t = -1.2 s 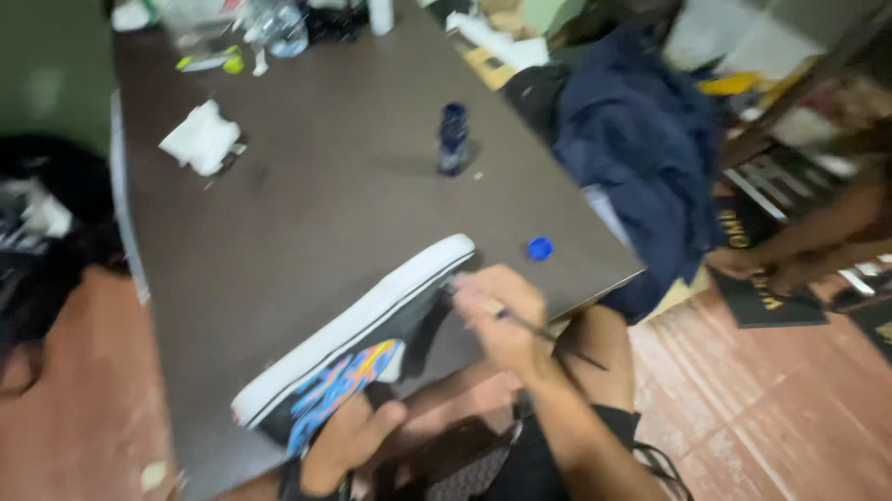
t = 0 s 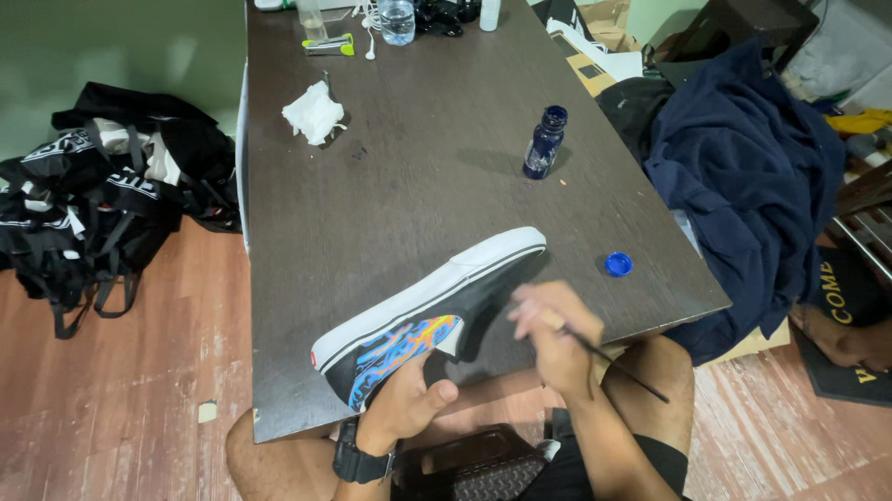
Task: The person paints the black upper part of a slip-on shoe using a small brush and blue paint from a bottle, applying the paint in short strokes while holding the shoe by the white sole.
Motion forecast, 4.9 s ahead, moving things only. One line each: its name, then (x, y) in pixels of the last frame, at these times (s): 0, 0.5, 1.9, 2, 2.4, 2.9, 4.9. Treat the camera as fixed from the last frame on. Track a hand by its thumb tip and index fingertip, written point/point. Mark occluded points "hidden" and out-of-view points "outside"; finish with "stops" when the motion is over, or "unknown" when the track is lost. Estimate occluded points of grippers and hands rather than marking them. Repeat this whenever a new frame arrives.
thin black paintbrush: (592, 349) (593, 332) (568, 345) (582, 336) (579, 344) (603, 342) (587, 330)
right hand: (526, 308)/(521, 325) (543, 290)/(532, 289) (509, 325)/(498, 327) (520, 311)/(515, 320) (515, 318)/(509, 314) (542, 301)/(536, 295) (533, 305)/(520, 308)

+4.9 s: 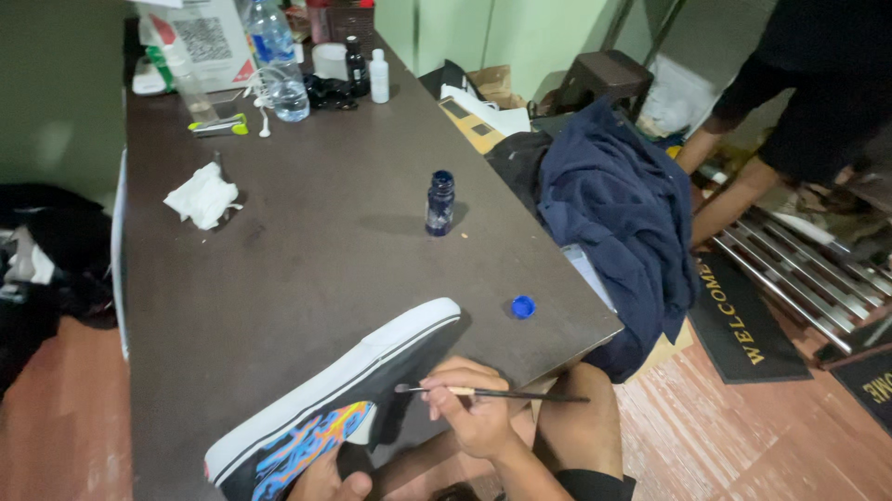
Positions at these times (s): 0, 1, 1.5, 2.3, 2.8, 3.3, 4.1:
thin black paintbrush: (492, 394) (523, 390) (512, 384) (512, 403) (523, 402) (514, 406) (508, 410)
right hand: (438, 378)/(427, 382) (466, 364)/(452, 359) (450, 362)/(437, 361) (464, 367)/(451, 385) (471, 359)/(462, 347) (470, 355)/(462, 342) (458, 369)/(442, 364)

